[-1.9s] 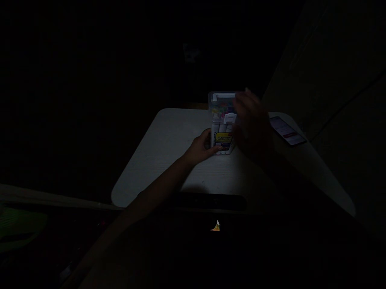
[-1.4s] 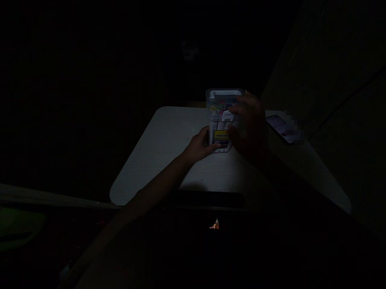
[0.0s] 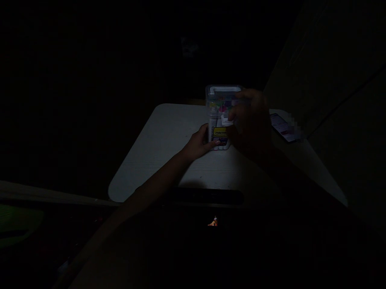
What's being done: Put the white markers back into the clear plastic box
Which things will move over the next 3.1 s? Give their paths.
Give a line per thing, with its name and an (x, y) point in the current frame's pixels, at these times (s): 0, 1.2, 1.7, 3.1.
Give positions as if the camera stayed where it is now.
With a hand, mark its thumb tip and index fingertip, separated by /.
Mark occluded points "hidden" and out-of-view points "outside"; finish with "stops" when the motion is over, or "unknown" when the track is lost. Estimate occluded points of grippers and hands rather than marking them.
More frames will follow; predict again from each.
clear plastic marker box: (221, 120) (222, 121) (223, 126) (224, 129)
left hand: (220, 143)/(215, 126) (220, 150)/(216, 128) (222, 152)/(219, 129) (223, 152)/(218, 132)
right hand: (222, 126)/(224, 118) (214, 122)/(222, 86) (222, 71)/(229, 31) (219, 97)/(218, 102)

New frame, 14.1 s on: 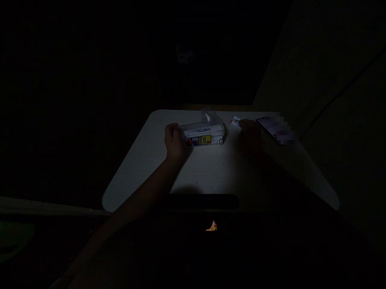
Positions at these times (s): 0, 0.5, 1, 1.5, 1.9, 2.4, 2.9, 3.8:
white marker: hidden hidden hidden hidden (217, 134) (216, 136) (227, 134) hidden
right hand: (241, 133)/(237, 124) (227, 138)/(221, 132) (227, 138)/(224, 134) (226, 137)/(224, 134) (231, 134)/(227, 132) (227, 136)/(224, 134) (240, 131)/(237, 132) (231, 142)/(226, 133)

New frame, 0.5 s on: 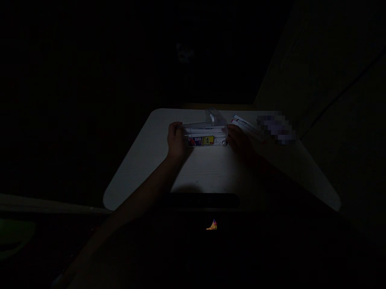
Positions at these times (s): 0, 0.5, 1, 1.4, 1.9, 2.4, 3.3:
white marker: hidden hidden hidden (218, 133) (217, 135) (228, 133) hidden
right hand: (228, 137)/(221, 131) (228, 137)/(224, 133) (227, 136)/(225, 133) (232, 133)/(228, 131) (228, 135)/(225, 133) (242, 130)/(238, 131) (232, 141)/(227, 132)

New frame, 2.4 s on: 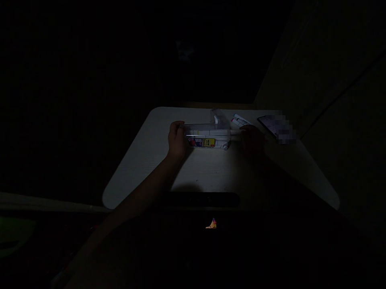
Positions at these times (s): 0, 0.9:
right hand: (242, 129)/(238, 130) (232, 140)/(227, 131)

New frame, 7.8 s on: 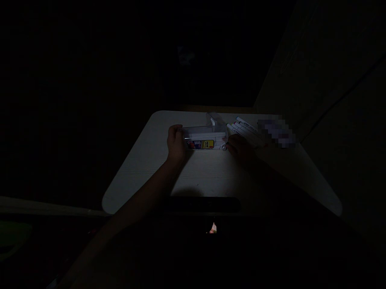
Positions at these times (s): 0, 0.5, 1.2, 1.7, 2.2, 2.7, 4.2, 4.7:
right hand: (226, 146)/(222, 143) (226, 145)/(222, 142) (226, 145)/(222, 143) (226, 145)/(223, 143) (226, 146)/(222, 142) (226, 146)/(222, 143) (230, 146)/(224, 141) (234, 144)/(224, 135)

